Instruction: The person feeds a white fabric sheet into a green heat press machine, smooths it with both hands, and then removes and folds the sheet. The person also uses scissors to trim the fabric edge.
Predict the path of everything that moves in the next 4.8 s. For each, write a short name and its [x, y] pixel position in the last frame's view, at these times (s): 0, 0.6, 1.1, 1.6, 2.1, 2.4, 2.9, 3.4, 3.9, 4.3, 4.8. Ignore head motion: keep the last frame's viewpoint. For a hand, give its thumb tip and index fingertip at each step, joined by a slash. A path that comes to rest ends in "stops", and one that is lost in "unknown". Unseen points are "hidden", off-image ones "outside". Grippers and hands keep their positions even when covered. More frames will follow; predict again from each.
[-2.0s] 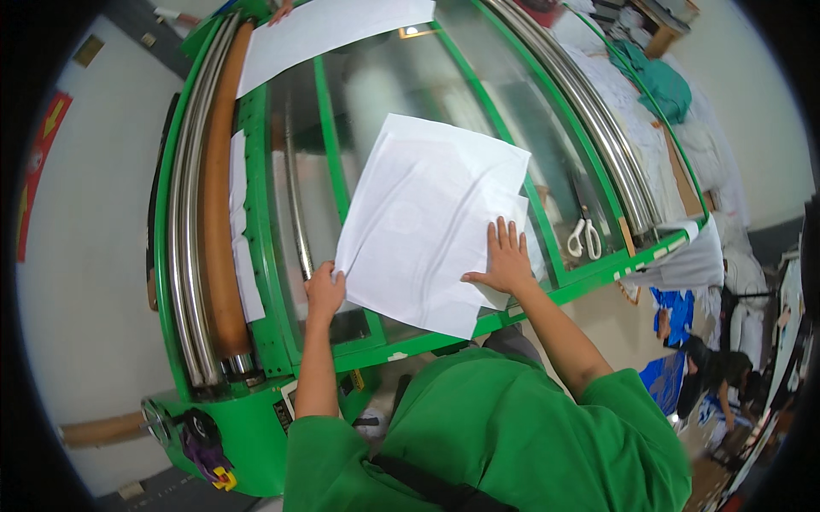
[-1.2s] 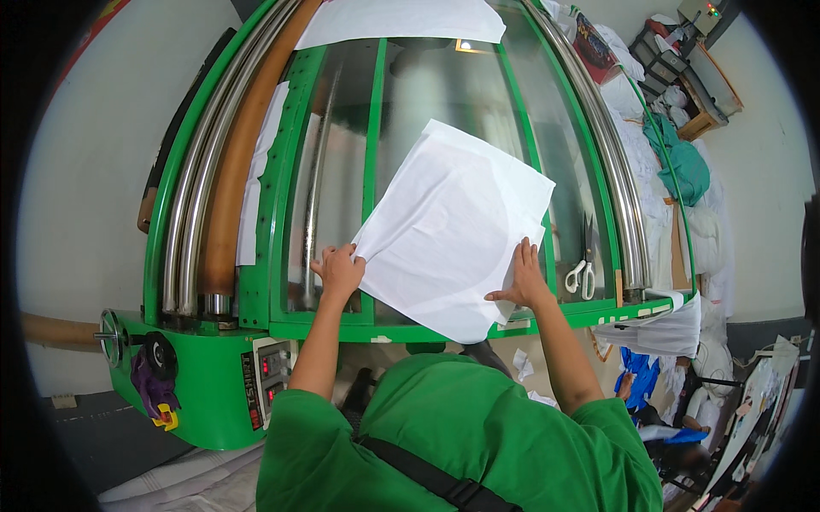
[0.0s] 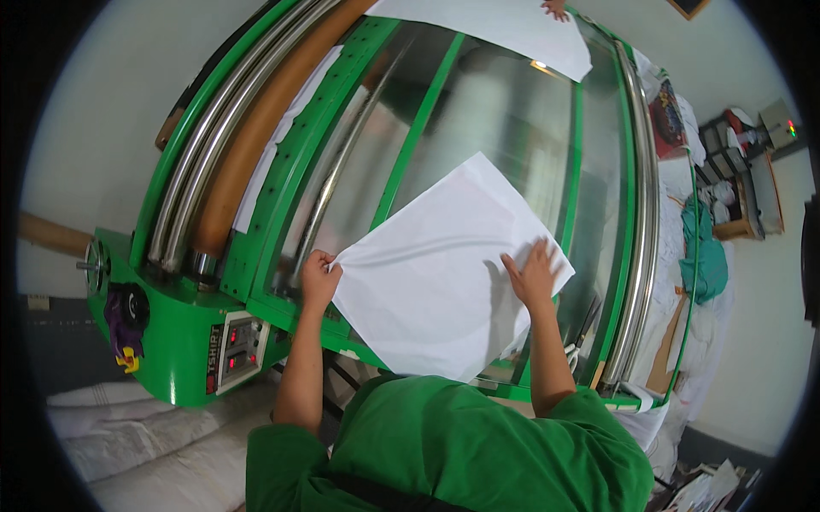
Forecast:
white fabric sheet: [451, 266] [441, 270] [440, 272] [448, 275] [440, 280] [437, 282] [439, 277] [436, 272] [433, 270] [385, 216] [337, 167]
left hand: [337, 264]/[331, 261] [331, 264]/[324, 264] [331, 275]/[317, 266] [405, 363]/[360, 315] [407, 366]/[355, 327] [406, 357]/[354, 320] [394, 334]/[348, 286] [390, 330]/[340, 281] [388, 326]/[340, 274] [357, 295]/[314, 253] [326, 255]/[291, 230]
right hand: [502, 256]/[541, 240] [442, 198]/[464, 163] [455, 214]/[477, 177] [469, 369]/[508, 331] [471, 363]/[513, 325] unknown

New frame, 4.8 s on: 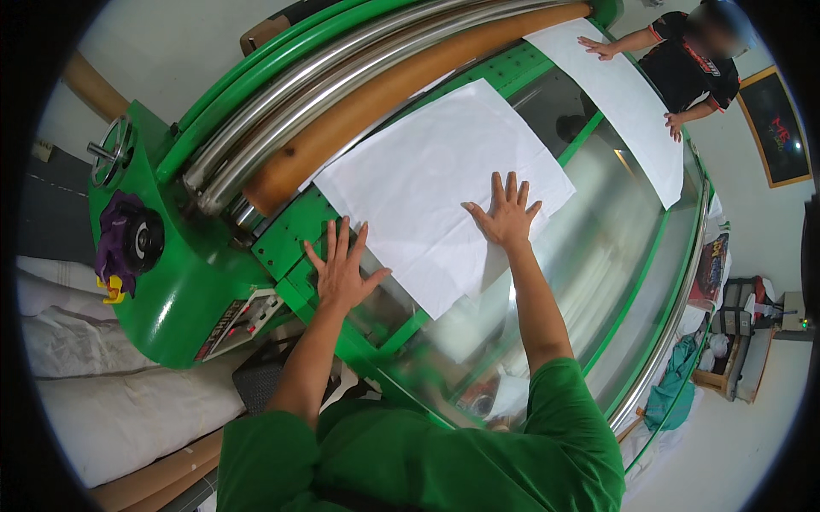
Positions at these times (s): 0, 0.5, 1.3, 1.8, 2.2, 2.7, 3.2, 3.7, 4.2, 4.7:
right hand: [465, 207]/[499, 174] [466, 194]/[494, 162] [475, 230]/[507, 195] stops

